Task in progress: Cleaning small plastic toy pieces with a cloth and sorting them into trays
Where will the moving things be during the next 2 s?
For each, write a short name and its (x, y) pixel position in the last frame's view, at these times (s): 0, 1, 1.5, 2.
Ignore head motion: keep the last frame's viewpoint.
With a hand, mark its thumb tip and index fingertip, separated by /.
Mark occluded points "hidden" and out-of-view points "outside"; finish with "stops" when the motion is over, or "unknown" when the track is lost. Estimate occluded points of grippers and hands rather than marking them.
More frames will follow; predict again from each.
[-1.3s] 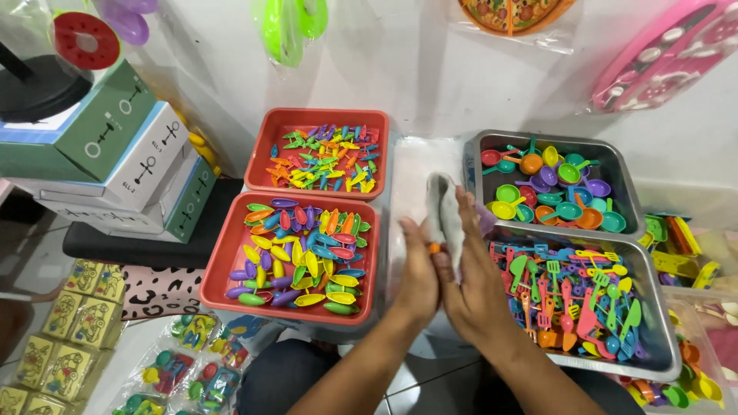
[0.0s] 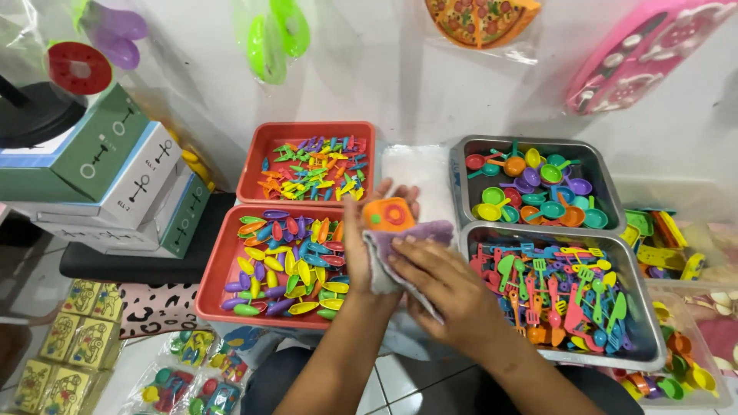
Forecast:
grey and purple cloth: (406, 254) (524, 227) (477, 244) (459, 230)
orange toy stove piece: (389, 216) (398, 224) (403, 228) (403, 228)
left hand: (345, 196)/(390, 188) (461, 201)/(454, 185) (446, 209)/(446, 248) (455, 216)/(449, 253)
right hand: (406, 289)/(391, 258) (516, 229)/(523, 217) (489, 225)/(488, 225) (465, 228)/(475, 220)

